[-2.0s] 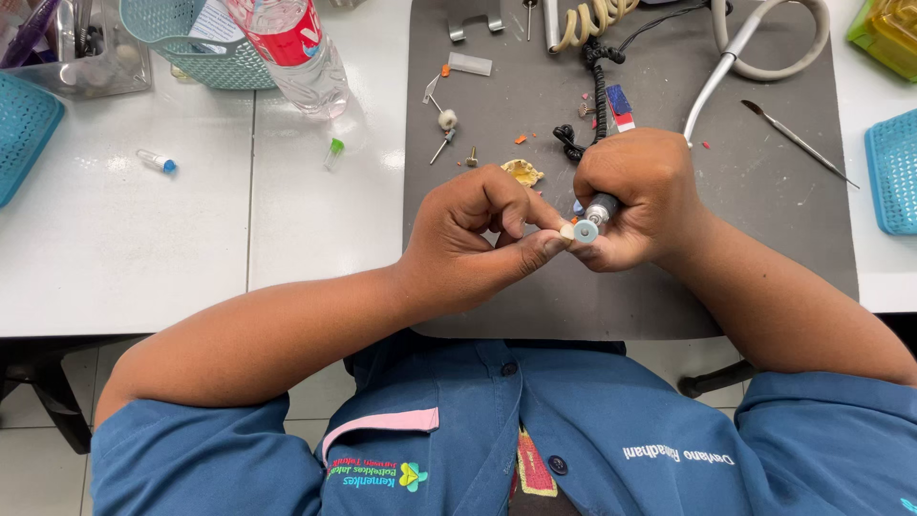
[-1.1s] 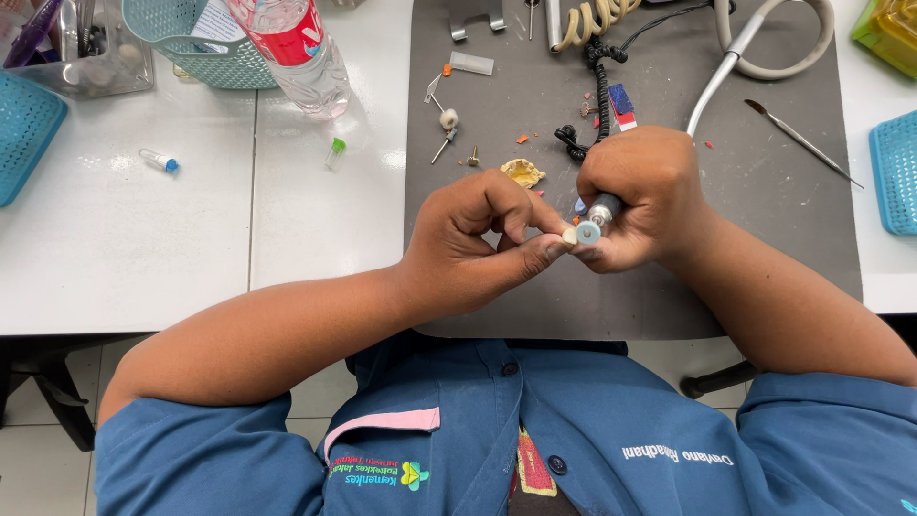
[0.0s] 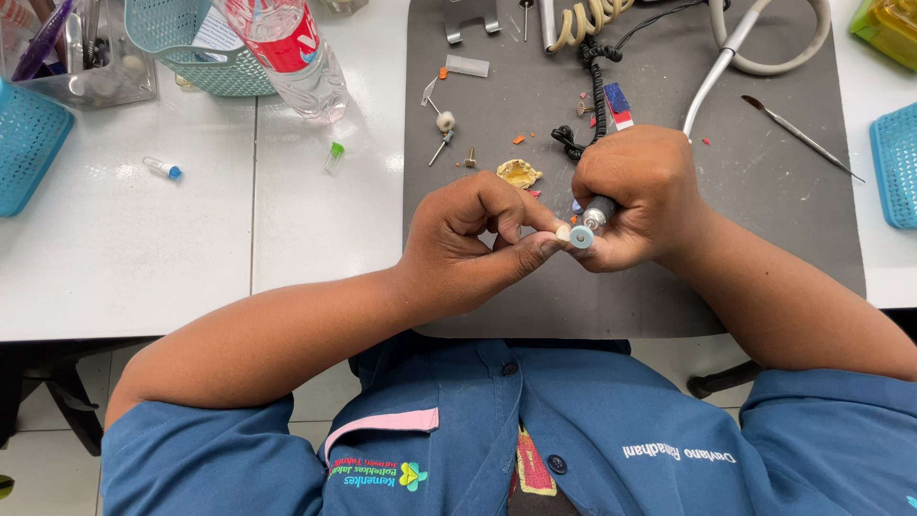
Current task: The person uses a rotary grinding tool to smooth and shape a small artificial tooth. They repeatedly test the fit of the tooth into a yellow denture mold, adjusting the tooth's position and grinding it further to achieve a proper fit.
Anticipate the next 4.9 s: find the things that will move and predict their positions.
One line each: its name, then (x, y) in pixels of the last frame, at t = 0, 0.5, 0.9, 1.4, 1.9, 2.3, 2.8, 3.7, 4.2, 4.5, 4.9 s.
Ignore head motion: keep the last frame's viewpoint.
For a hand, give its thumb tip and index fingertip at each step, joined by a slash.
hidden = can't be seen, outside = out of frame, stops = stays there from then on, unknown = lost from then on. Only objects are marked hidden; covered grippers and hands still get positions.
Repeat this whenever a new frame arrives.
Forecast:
small white artificial tooth: (563, 232) (564, 231) (563, 233) (564, 237) (565, 240) (563, 239) (562, 241) (551, 245) (538, 240) stops
left hand: (547, 247)/(511, 240) (546, 243)/(510, 236) (546, 244)/(507, 237) (547, 248)/(507, 242) (549, 253)/(506, 243) (550, 253)/(504, 243) (551, 255)/(504, 246) (545, 252)/(501, 260) (544, 246)/(504, 268) stops
right hand: (552, 238)/(598, 206) (552, 237)/(599, 205) (551, 237)/(601, 202) (553, 238)/(602, 208) (556, 244)/(601, 207) (556, 242)/(600, 212) (553, 247)/(603, 209) (549, 247)/(600, 210) (535, 255)/(598, 210) stops

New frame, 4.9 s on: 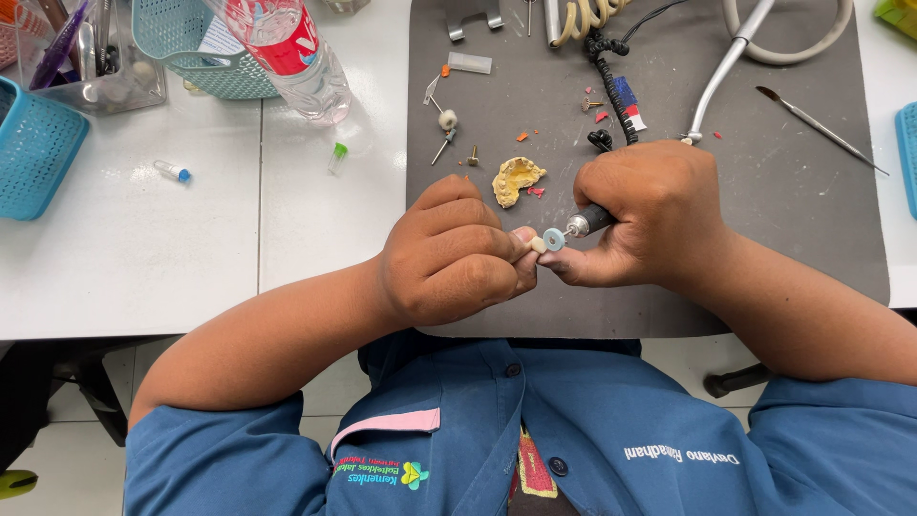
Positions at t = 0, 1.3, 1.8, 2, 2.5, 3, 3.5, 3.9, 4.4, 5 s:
black rotary grinding handpiece: (598, 216) (587, 213) (590, 214) (594, 213) (647, 131) (621, 122) (580, 140) stops
small white artificial tooth: (537, 245) (533, 241) (534, 238) (534, 238) (533, 222) (534, 197) (519, 172) (525, 173) (538, 141) (525, 174)
yellow denture mold: (516, 178) (516, 178) (516, 178) (516, 178) (516, 178) (516, 178) (516, 178) (516, 178) (516, 178) (498, 185)
left hand: (544, 254)/(505, 278) (542, 256)/(504, 276) (540, 253)/(505, 269) (540, 253)/(502, 272) (527, 231)/(480, 235) (525, 211)/(538, 168) (511, 185)/(509, 169) (518, 180)/(509, 140) (509, 209)/(480, 163) (508, 198)/(510, 184)
right hand: (537, 255)/(603, 213) (536, 252)/(602, 209) (534, 250)/(604, 210) (535, 249)/(605, 208) (594, 151)/(645, 141) (619, 143)/(618, 110) (572, 160)/(572, 115) (537, 185)/(530, 162) (544, 143)/(549, 131) (537, 183)/(539, 170)

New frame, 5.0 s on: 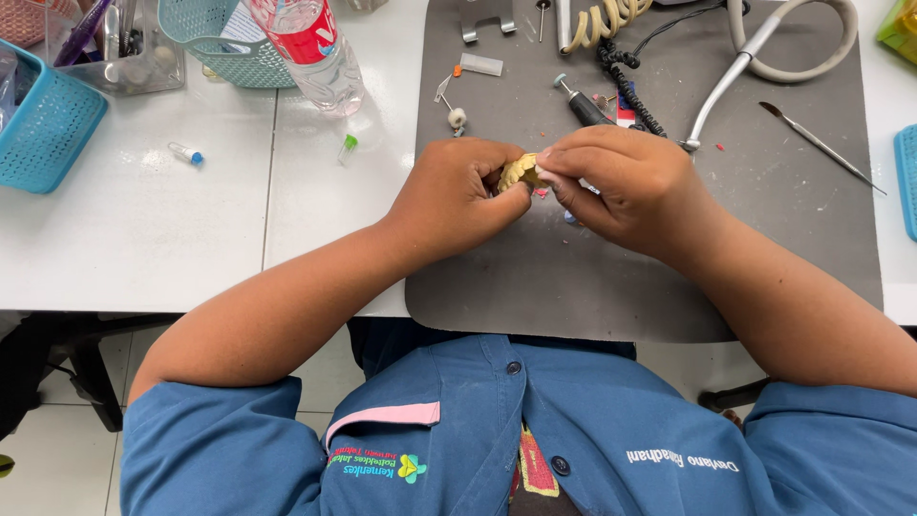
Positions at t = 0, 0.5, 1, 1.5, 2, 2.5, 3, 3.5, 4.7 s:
small white artificial tooth: (540, 168) (552, 186) (561, 207) (555, 231) (567, 228) (570, 237) (573, 247) (582, 244) (581, 251)
yellow denture mold: (519, 172) (551, 199) (544, 212) (535, 222) (546, 220) (544, 235) (556, 235) (556, 234) (565, 238)
left hand: (521, 191)/(523, 178) (539, 225)/(549, 211) (551, 240)/(563, 214) (550, 244)/(554, 222) (546, 256)/(561, 208) (551, 266)/(568, 246) (553, 280)/(536, 239) stops
right hand: (551, 177)/(554, 164) (566, 228)/(568, 177) (581, 233)/(588, 209) (566, 252)/(584, 223) (584, 259)/(600, 228) (580, 269)/(597, 238) (581, 278)/(600, 239) (582, 284)/(603, 238) (580, 290)/(609, 244)

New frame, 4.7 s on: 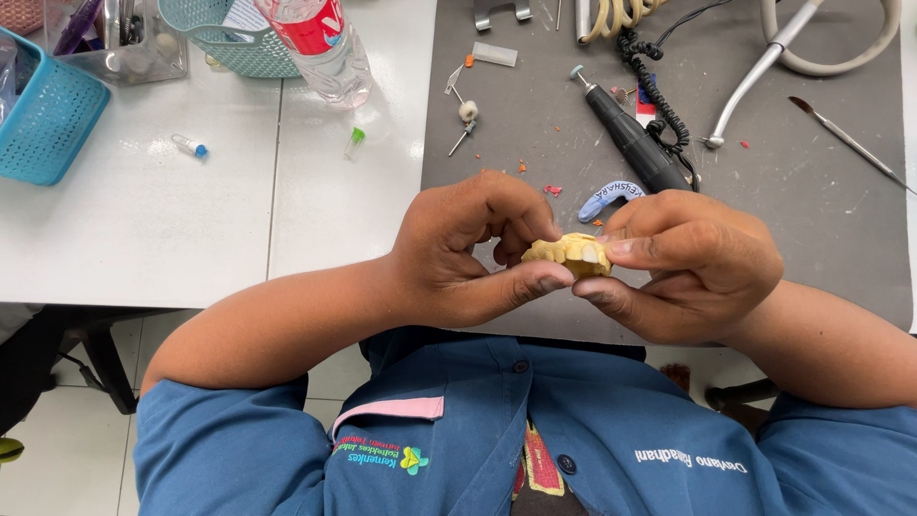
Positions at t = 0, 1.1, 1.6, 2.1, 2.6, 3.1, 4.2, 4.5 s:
small white artificial tooth: (589, 254) (590, 286) (586, 250) (587, 252) (587, 255) hidden (589, 255) (589, 251)
yellow denture mold: (569, 254) (569, 273) (569, 253) (569, 256) (567, 257) (564, 258) (572, 261) (573, 258)
left hand: (556, 288)/(544, 235) (563, 309)/(549, 250) (559, 287)/(549, 232) (559, 285)/(553, 231) (558, 288)/(553, 235) (558, 288)/(553, 235) (564, 290)/(561, 254) (563, 290)/(553, 248)
right hand: (586, 293)/(618, 247) (575, 296)/(625, 274) (588, 291)/(622, 246) (580, 288)/(595, 236) (580, 292)/(602, 246) (578, 291)/(595, 251) (586, 294)/(608, 235) (591, 295)/(608, 233)

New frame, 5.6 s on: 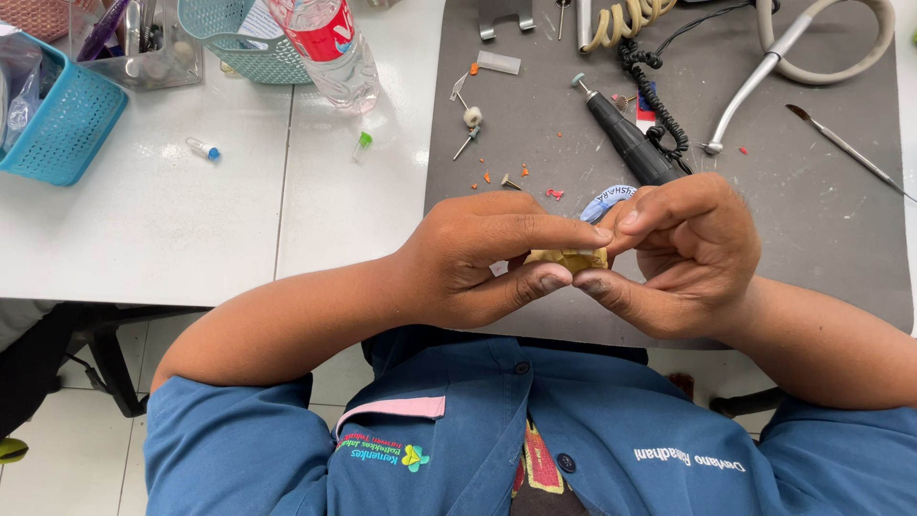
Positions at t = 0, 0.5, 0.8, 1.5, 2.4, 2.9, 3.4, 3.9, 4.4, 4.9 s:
black rotary grinding handpiece: (630, 140) (630, 140) (630, 140) (630, 140) (630, 140) (630, 140) (630, 140) (626, 122) (660, 138) (644, 173)
small white artificial tooth: (586, 252) (586, 255) (586, 256) (583, 252) (575, 265) (556, 192) (553, 179) (550, 167) (553, 174) (556, 171)
yellow denture mold: (569, 259) (569, 261) (569, 262) (566, 253) (559, 257) (561, 196) (524, 197) (542, 200) stops
left hand: (565, 283)/(596, 243) (565, 285)/(598, 244) (566, 285)/(598, 244) (561, 284)/(586, 220) (565, 289)/(569, 236) (550, 200)/(543, 187) (527, 144)/(521, 140) (539, 175)/(541, 161) (540, 183)/(546, 168) (546, 185)/(543, 149)
right hand: (595, 285)/(634, 222) (592, 288)/(630, 227) (594, 286)/(628, 228) (593, 284)/(629, 228) (576, 272)/(622, 245) (554, 215)/(575, 185) (537, 204)/(554, 182) (613, 147)/(636, 118) (592, 156)/(609, 127) (568, 182)/(568, 168)

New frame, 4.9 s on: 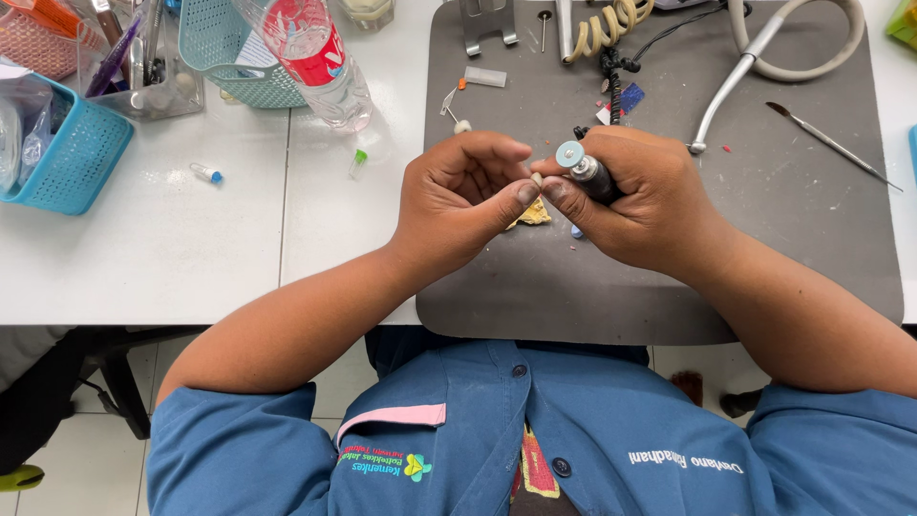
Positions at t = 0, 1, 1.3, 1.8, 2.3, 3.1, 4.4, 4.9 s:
black rotary grinding handpiece: (595, 178) (579, 207) (575, 211) (574, 212) (569, 215) (566, 218) (568, 222) (577, 220)
small white artificial tooth: (536, 179) (536, 228) (536, 230) (535, 230) (536, 233) (534, 236) (535, 242) (540, 246)
left hand: (527, 193)/(522, 159) (537, 242)/(481, 238) (536, 242)/(482, 244) (536, 244)/(482, 246) (537, 248)/(481, 248) (534, 251)/(481, 251) (537, 259)/(484, 257) (538, 263)/(488, 267)
right hand: (547, 189)/(546, 175) (527, 255)/(603, 217) (526, 256)/(603, 219) (527, 254)/(601, 220) (528, 257)/(602, 220) (529, 258)/(602, 219) (533, 265)/(600, 225) (534, 266)/(606, 223)

